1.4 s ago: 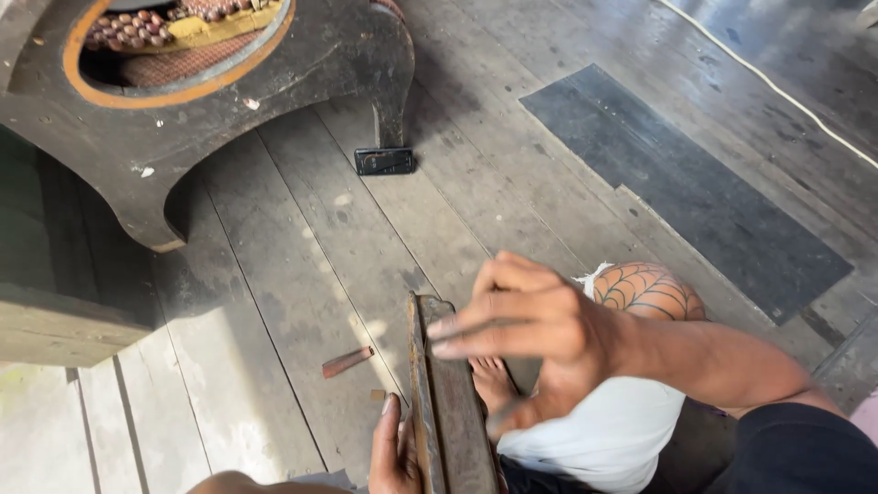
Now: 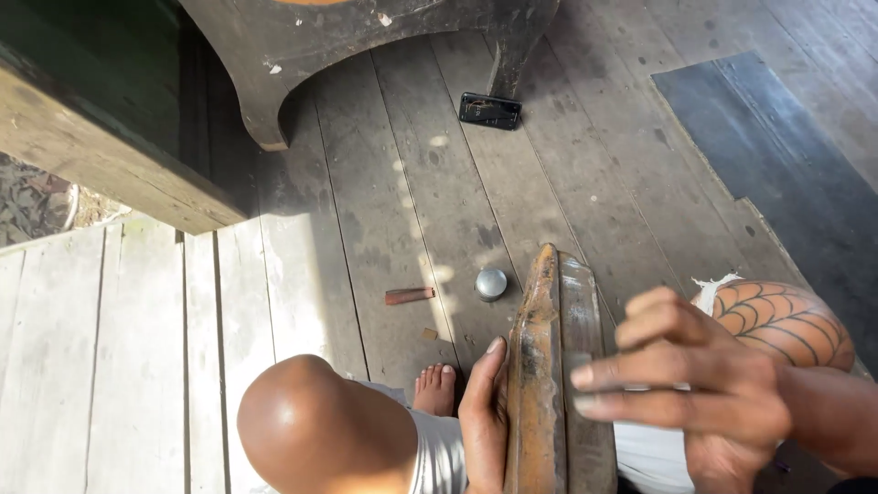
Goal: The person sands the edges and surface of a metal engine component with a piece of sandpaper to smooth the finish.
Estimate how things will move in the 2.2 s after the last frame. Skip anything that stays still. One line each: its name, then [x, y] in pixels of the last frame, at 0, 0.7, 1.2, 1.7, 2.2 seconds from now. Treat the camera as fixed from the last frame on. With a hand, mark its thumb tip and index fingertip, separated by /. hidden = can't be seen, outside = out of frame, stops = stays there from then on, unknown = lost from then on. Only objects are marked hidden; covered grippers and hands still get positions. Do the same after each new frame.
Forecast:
left hand: [494, 353]/[535, 339] [479, 354]/[505, 340] [472, 364]/[480, 352] [483, 351]/[513, 337] [490, 348]/[517, 329]
right hand: [677, 438]/[594, 385] [651, 444]/[578, 337] [659, 435]/[581, 354] [720, 444]/[593, 399] [665, 420]/[593, 366]

